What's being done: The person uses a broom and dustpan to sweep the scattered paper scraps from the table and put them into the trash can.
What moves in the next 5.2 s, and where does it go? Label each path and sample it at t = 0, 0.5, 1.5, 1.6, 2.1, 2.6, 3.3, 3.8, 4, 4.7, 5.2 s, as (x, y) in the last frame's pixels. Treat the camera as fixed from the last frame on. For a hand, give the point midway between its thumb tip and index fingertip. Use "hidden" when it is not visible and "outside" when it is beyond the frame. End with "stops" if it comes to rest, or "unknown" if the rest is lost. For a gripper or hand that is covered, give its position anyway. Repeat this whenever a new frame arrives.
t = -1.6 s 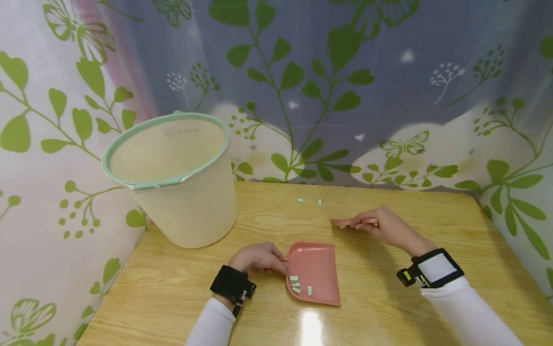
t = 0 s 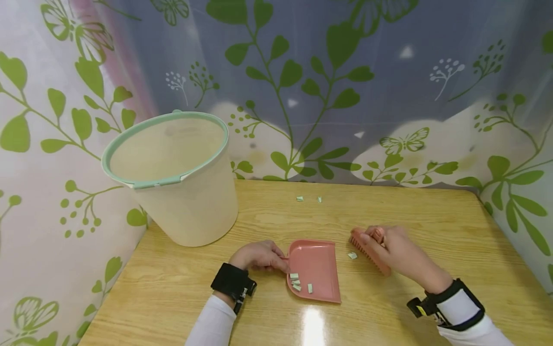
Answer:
pink hand brush: (370, 251) (352, 265) (318, 269) (321, 258) (327, 195) (334, 209) (332, 215) (343, 230) (352, 235) (358, 240) (384, 249)
pale green paper scrap: (353, 256) (332, 263) (301, 276) stops
pale green paper scrap: (320, 200) (320, 200) (320, 200) (320, 200) (320, 200) (330, 215) (336, 232) (341, 238) (349, 248) (352, 251) (354, 265)
right hand: (363, 239) (343, 246) (311, 253) (314, 240) (327, 197) (337, 209) (342, 215) (353, 227) (358, 231) (355, 235) (364, 232)

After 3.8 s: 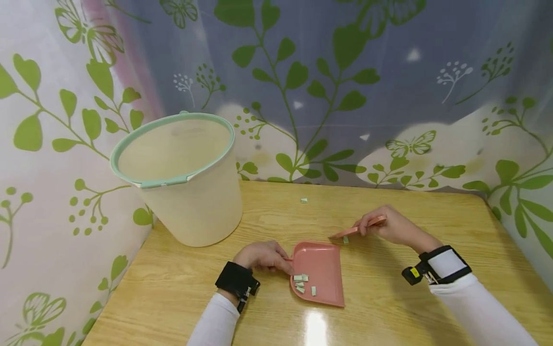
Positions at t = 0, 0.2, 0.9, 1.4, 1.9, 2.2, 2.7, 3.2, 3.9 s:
pink hand brush: (348, 233) (357, 238) (363, 243) (389, 252) (377, 262) (354, 268) (325, 259) (307, 193) (317, 213)
pale green paper scrap: (346, 240) (354, 250) (356, 253) (359, 267) (359, 267) (341, 274) (312, 282) stops
right hand: (358, 229) (363, 233) (360, 237) (369, 235) (361, 245) (343, 249) (326, 235) (314, 192) (321, 209)

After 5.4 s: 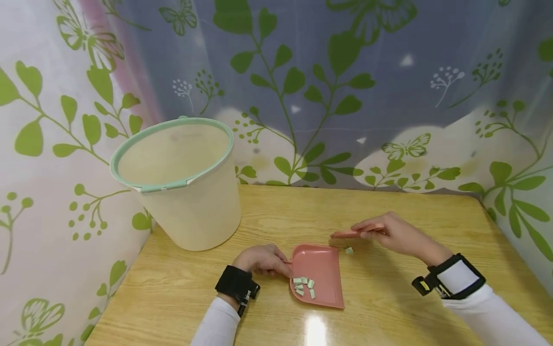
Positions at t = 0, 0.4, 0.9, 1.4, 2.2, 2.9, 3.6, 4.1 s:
pink dustpan: (316, 276) (317, 276) (317, 277) (316, 277) (314, 276) (286, 269) (257, 263) (250, 251)
pink hand brush: (350, 235) (358, 240) (370, 261) (365, 259) (323, 274) (340, 257) (348, 263) (349, 264)
pale green paper scrap: (349, 251) (348, 264) (348, 264) (348, 264) (314, 284) hidden hidden hidden
pile of pale green paper scraps: (302, 286) (302, 286) (302, 286) (302, 286) (302, 286) (275, 284) (250, 282) (242, 270)
left hand: (287, 269) (287, 269) (288, 269) (287, 269) (286, 268) (260, 270) (231, 272) (221, 264)
right hand: (352, 229) (354, 236) (356, 242) (352, 245) (312, 254) (335, 245) (341, 246) (341, 246)

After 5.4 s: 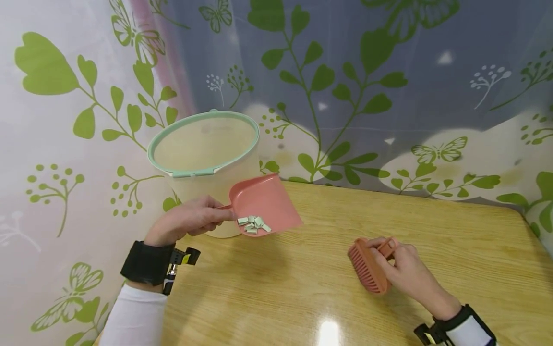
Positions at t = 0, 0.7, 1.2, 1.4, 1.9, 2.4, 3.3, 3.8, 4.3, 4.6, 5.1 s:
pink dustpan: (264, 205) (259, 188) (255, 172) (251, 160) (232, 142) (220, 135) (206, 133) (206, 133) (207, 134) (209, 136) (214, 137)
pile of pale green paper scraps: (253, 225) (250, 208) (246, 192) (242, 181) (225, 160) (215, 152) (207, 155) (206, 159) (209, 162) (210, 163) (216, 164)
left hand: (227, 219) (220, 203) (216, 187) (211, 177) (196, 160) (191, 155) (185, 157) (185, 160) (189, 161) (192, 163) (194, 163)

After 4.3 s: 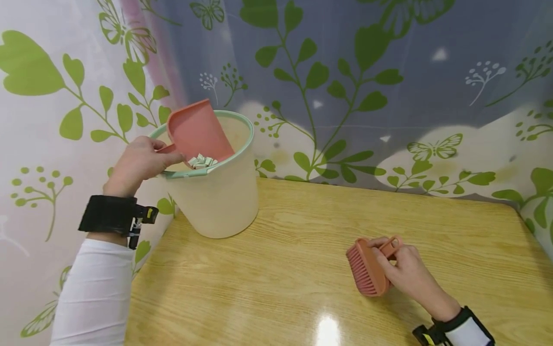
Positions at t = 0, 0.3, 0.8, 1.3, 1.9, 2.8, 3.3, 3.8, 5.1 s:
pink dustpan: (200, 134) (202, 135) (207, 137) (209, 138) (210, 141) (201, 127) (222, 131) (258, 153) (307, 236)
left hand: (182, 162) (185, 163) (187, 163) (187, 163) (186, 164) (181, 157) (195, 163) (223, 181) (273, 242)

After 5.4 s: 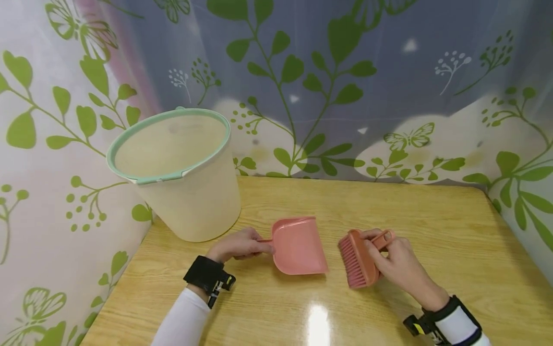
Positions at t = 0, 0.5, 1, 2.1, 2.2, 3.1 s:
pink dustpan: (298, 246) (308, 256) (315, 258) (315, 254) (315, 254) (319, 254)
pink hand brush: (359, 258) (360, 258) (358, 254) (319, 253) stops
left hand: (264, 249) (275, 252) (284, 250) (288, 250) (289, 250) (294, 250)
right hand: (358, 235) (359, 235) (354, 234) (313, 264) (312, 266) (316, 270)

